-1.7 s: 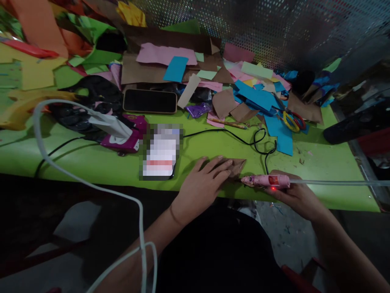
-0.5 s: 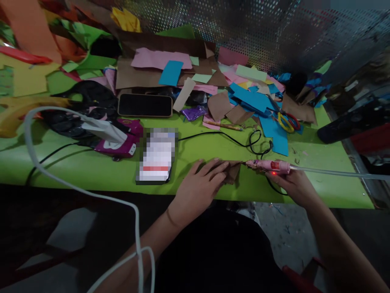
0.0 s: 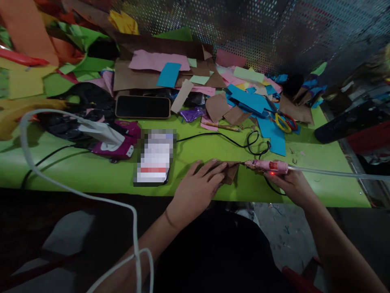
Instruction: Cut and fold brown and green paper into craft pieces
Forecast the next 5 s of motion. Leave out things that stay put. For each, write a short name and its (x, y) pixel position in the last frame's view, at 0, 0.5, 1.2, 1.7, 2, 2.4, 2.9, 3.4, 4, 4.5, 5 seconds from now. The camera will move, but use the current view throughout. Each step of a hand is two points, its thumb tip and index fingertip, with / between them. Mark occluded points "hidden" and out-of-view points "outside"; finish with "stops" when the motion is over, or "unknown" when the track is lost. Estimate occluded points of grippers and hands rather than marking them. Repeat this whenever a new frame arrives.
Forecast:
pink hot glue gun: (270, 167) (295, 158) (315, 150) (315, 153) stops
rolled brown paper piece: (229, 172) (228, 171) (223, 165) (241, 148) (253, 149) (252, 150) (248, 150) (247, 150) (250, 148) stops
left hand: (218, 184)/(225, 178) (220, 181)/(226, 176) (217, 164)/(214, 163) (240, 144)/(235, 143) (251, 146)/(247, 140) (247, 148)/(249, 137) (247, 147)/(245, 136) (248, 144)/(247, 139) (251, 143)/(245, 146) (250, 143)/(246, 149) (247, 147)/(245, 152)
right hand: (266, 174)/(259, 169) (290, 162)/(282, 161) (311, 148)/(306, 157) (311, 156)/(310, 145) (268, 153)/(266, 131) (260, 154)/(258, 146) (258, 155)/(257, 151) (254, 155)/(258, 152) (251, 153)/(260, 148) (249, 153)/(256, 148) (249, 152)/(254, 152)

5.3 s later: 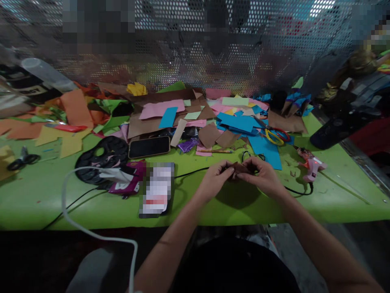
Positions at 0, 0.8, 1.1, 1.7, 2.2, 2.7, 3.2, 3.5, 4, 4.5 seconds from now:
rolled brown paper piece: (239, 169) (242, 163) (240, 165) (234, 161) (237, 163) (241, 164) (237, 160) (232, 147) (234, 149) (234, 150)
left hand: (236, 168)/(236, 173) (234, 166)/(232, 167) (238, 168)/(233, 174) (227, 162)/(225, 168) (229, 162)/(227, 169) (235, 164)/(233, 170) (232, 162)/(231, 164) (233, 148)/(233, 147) (234, 150)/(235, 148) (235, 152)/(237, 150)
right hand: (238, 175)/(244, 171) (242, 168)/(245, 162) (241, 169)/(243, 163) (246, 167)/(248, 167) (245, 167)/(247, 166) (240, 169)/(242, 170) (243, 164)/(246, 168) (253, 143)/(250, 145) (249, 151)/(249, 152) (246, 153)/(246, 155)

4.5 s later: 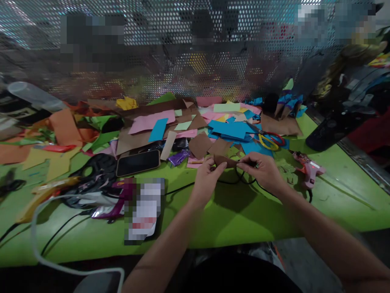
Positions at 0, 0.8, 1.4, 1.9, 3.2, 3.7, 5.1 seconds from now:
left hand: (226, 163)/(228, 161) (230, 167)/(233, 168) (225, 163)/(227, 164) (222, 162)/(222, 165) (224, 162)/(227, 161) (223, 162)/(226, 161) (229, 167)/(229, 164)

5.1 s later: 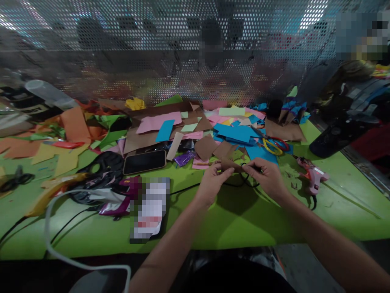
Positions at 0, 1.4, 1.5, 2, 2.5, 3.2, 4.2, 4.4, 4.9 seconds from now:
right hand: (244, 167)/(245, 173) (242, 173)/(237, 166) (242, 172)/(237, 166) (241, 173)/(237, 169) (241, 174)/(237, 170) (242, 171)/(242, 172) (243, 168)/(245, 171) (242, 169)/(243, 172) (239, 173)/(236, 167)

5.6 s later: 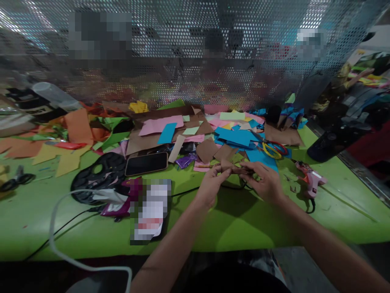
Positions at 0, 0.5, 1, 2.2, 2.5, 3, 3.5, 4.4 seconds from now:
rolled brown paper piece: (233, 168) (233, 169) (231, 168) (238, 171) (237, 175) (238, 177) (241, 179) (238, 173)
left hand: (234, 170)/(233, 169) (233, 170)/(233, 169) (230, 167)/(233, 168) (237, 177)/(239, 170) (237, 181)/(241, 175) (236, 184)/(241, 174) (241, 186)/(243, 172) (235, 171)/(236, 181)
right hand: (242, 174)/(238, 167) (243, 174)/(239, 171) (242, 173)/(242, 173) (244, 178)/(244, 173) (243, 185)/(242, 186) (241, 185)/(243, 176) unknown

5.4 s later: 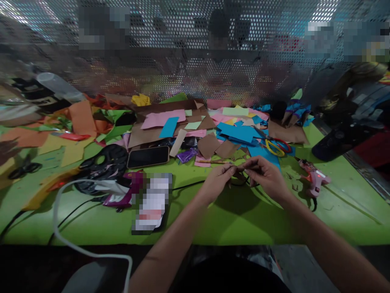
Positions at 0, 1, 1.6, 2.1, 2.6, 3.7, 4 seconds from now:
rolled brown paper piece: (239, 170) (235, 167) (223, 160) (224, 161) (223, 160) (226, 161) (227, 161)
scissors with yellow and red handles: (275, 146) (275, 146) (269, 144) (275, 141) (270, 164) (259, 182) (259, 182)
left hand: (238, 167)/(243, 172) (229, 160)/(239, 167) (238, 170)/(233, 162) (239, 172)/(234, 161) (237, 169)/(234, 158) (238, 171)/(237, 159) (238, 171)/(237, 161)
right hand: (245, 171)/(245, 168) (248, 168)/(246, 160) (272, 149)/(275, 141) (279, 140)/(281, 129) (261, 171)/(255, 155) (247, 188)/(245, 171) (246, 189)/(245, 171)

